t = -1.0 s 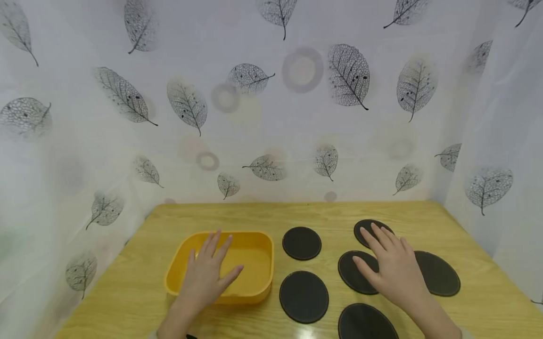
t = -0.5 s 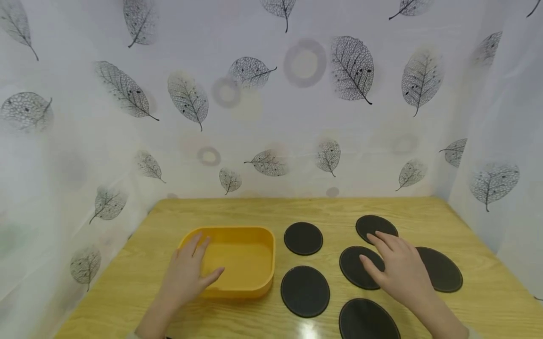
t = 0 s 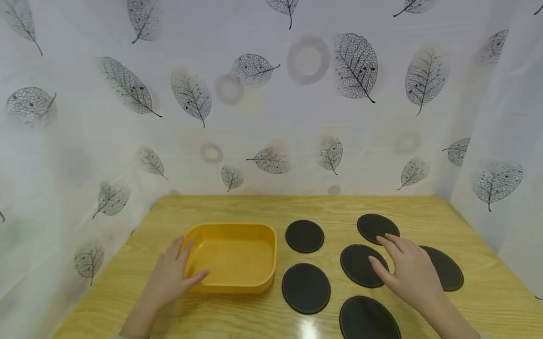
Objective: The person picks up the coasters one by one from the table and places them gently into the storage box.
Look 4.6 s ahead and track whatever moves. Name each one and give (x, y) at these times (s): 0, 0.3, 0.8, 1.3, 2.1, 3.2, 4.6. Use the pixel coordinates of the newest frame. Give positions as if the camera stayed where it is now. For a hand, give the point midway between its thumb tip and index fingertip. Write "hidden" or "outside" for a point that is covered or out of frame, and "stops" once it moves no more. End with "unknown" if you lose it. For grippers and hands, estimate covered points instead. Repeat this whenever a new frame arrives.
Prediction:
right hand: (374, 250) (377, 251) (380, 250) (383, 250) (402, 250) (433, 261) (439, 264)

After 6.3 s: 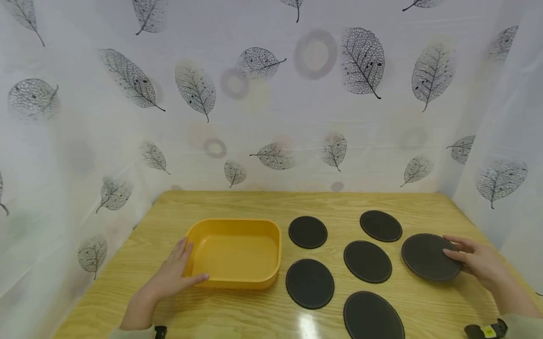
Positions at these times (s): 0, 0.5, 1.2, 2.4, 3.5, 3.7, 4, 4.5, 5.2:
round black coaster: (425, 254) (412, 246) (354, 234) (258, 235) (251, 256) stops

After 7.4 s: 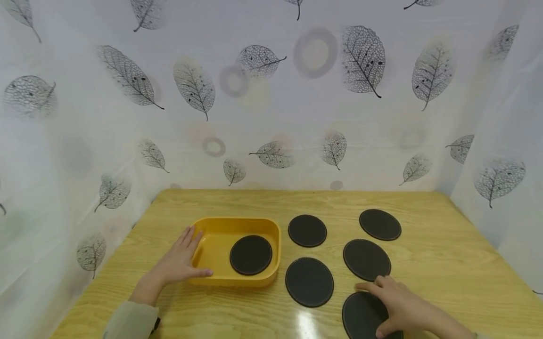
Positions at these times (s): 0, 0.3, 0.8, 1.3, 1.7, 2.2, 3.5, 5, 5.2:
round black coaster: (372, 318) (373, 319) (376, 312) (369, 297) (345, 265) (310, 242) (254, 235) (255, 252) (255, 252)
right hand: (363, 312) (363, 312) (369, 297) (369, 276) (351, 251) (320, 230) (266, 223) (304, 226) (314, 227)

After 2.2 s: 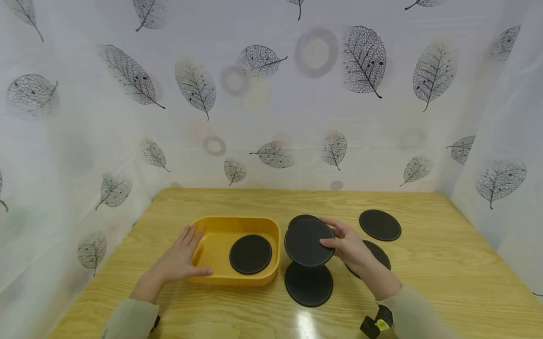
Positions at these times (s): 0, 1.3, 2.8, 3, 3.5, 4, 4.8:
round black coaster: (310, 242) (254, 235) (255, 251) stops
right hand: (320, 230) (266, 222) (304, 226) (314, 227) (346, 227) (365, 227) (364, 233)

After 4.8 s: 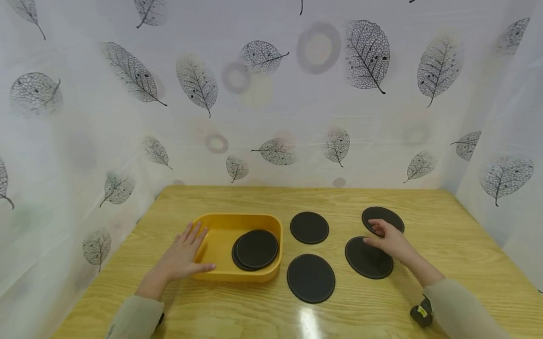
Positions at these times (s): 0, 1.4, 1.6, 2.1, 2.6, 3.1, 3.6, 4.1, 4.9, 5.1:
round black coaster: (369, 258) (370, 261) (371, 261) (374, 263) (377, 265) (371, 257) (351, 245) (319, 235) (272, 231) (264, 230)
right hand: (366, 231) (362, 251) (363, 250) (374, 247) (380, 249) (378, 241) (362, 232) (333, 224) (286, 218) (279, 217)

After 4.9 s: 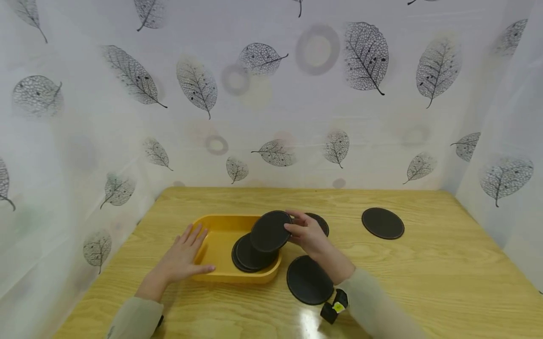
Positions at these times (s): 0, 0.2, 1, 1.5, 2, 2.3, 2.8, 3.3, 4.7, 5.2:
round black coaster: (271, 232) (263, 231) (256, 232) (256, 248) stops
round black coaster: (311, 280) (311, 280) (311, 280) (311, 280) (311, 280) (311, 280) (311, 280) (311, 280) (312, 290) (315, 291)
right hand: (285, 219) (278, 218) (269, 220) (280, 223) (297, 230) (304, 233) (307, 241) (304, 252) (302, 280) (306, 276)

